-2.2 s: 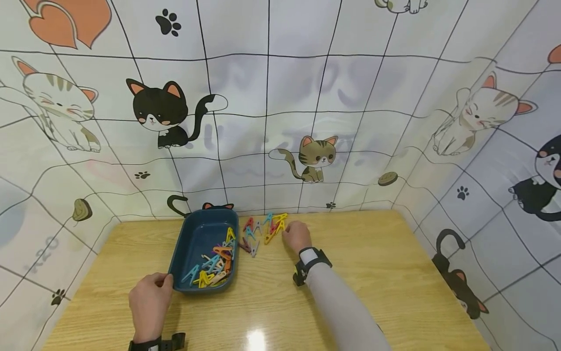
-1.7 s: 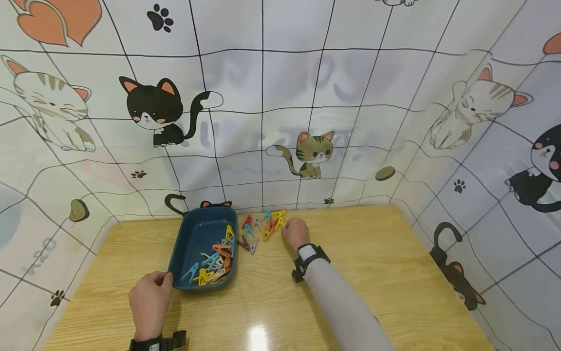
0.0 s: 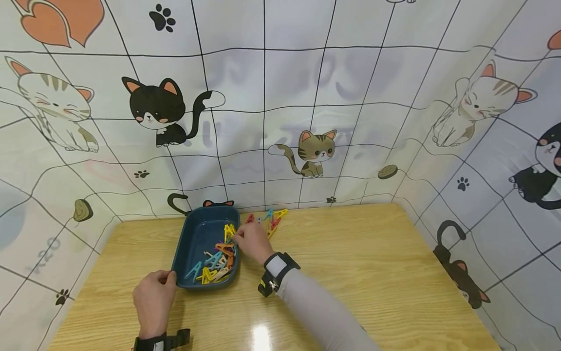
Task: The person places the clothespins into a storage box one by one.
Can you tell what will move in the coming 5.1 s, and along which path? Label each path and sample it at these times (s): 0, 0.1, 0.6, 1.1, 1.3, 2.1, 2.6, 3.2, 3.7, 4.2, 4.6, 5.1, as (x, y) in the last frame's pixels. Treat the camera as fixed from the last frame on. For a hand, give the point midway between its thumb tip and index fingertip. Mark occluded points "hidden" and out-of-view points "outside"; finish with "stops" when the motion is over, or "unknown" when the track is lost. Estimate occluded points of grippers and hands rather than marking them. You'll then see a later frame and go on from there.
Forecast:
orange-yellow clothespin: (271, 233) (271, 233) (271, 233) (271, 233) (271, 233) (271, 233) (270, 233) (265, 238) (262, 241) (261, 242) (262, 237) (251, 228)
right hand: (238, 239) (237, 240) (239, 240) (261, 231) (266, 230) (280, 227) (279, 229) (276, 238) (275, 241) (273, 244) (273, 242) (263, 234)

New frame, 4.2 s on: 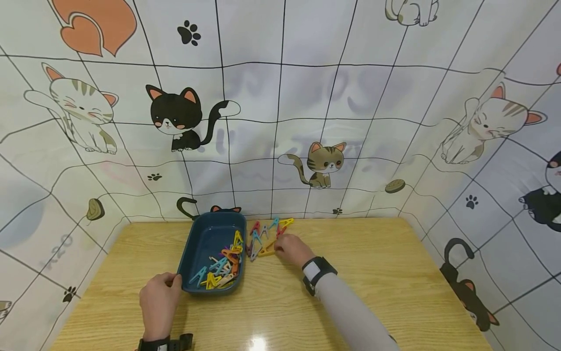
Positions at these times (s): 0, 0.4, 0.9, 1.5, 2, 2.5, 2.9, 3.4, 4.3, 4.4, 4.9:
orange-yellow clothespin: (266, 250) (268, 245) (258, 235) (239, 234) (236, 243) stops
right hand: (278, 252) (279, 250) (269, 242) (249, 241) (240, 245) (253, 242) (263, 239) (265, 244) (269, 253) stops

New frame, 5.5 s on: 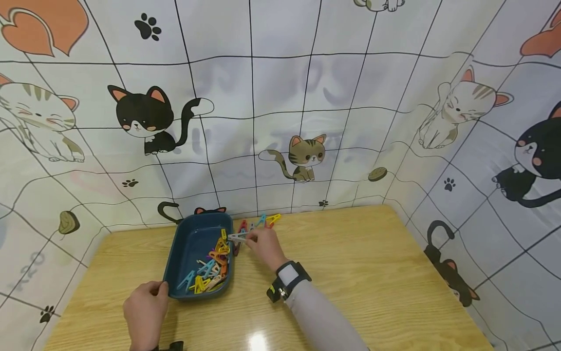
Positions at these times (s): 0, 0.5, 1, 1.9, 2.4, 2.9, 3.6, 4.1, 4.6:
pale grey clothespin: (238, 237) (219, 245) (212, 267) stops
light blue clothespin: (243, 235) (243, 235) (243, 235) (243, 235) (243, 235) (243, 235) (243, 235) (243, 232) (226, 233)
right hand: (247, 242) (230, 246) (224, 247) (248, 236) (253, 241) (253, 242) (254, 242) (255, 239) (238, 240)

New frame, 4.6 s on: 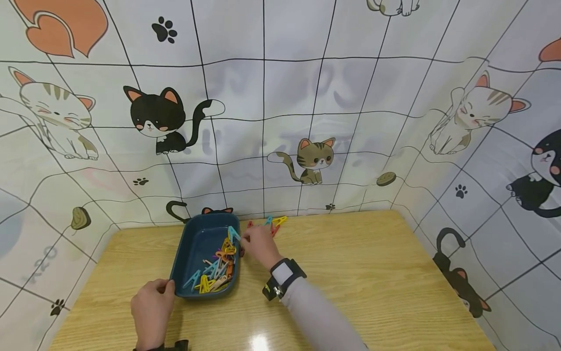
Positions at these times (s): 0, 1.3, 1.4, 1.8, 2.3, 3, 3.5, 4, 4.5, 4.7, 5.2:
light blue clothespin: (233, 234) (202, 250) stops
dark purple clothespin: (242, 253) (242, 253) (242, 253) (242, 253) (242, 253) (243, 249) (246, 250) (248, 250) (250, 244) (250, 242) (242, 238)
right hand: (245, 241) (240, 247) (244, 245) (252, 238) (253, 242) (251, 242) (256, 246) (258, 250) (261, 248) (261, 246) (253, 241)

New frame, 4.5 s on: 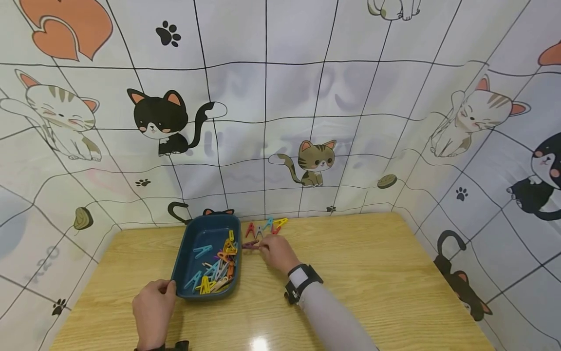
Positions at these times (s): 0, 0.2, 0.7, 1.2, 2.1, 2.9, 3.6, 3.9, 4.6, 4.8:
dark purple clothespin: (251, 246) (251, 243) (243, 239) (226, 243) (211, 257) stops
right hand: (262, 249) (262, 247) (254, 242) (238, 247) (230, 249) (253, 233) stops

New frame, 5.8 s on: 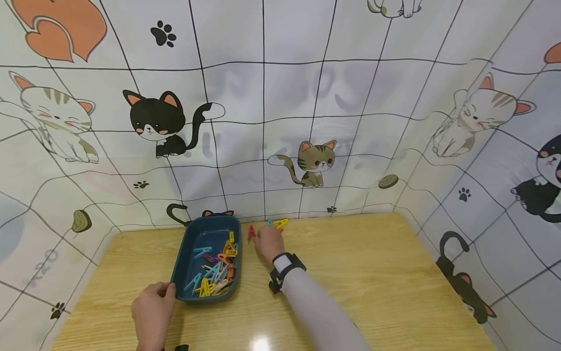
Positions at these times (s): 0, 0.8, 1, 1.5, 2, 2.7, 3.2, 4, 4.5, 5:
red clothespin: (252, 233) (248, 232) (242, 234) (229, 248) (223, 264) stops
right hand: (261, 241) (256, 240) (252, 243) (239, 254) (232, 264) (251, 248) (267, 241) stops

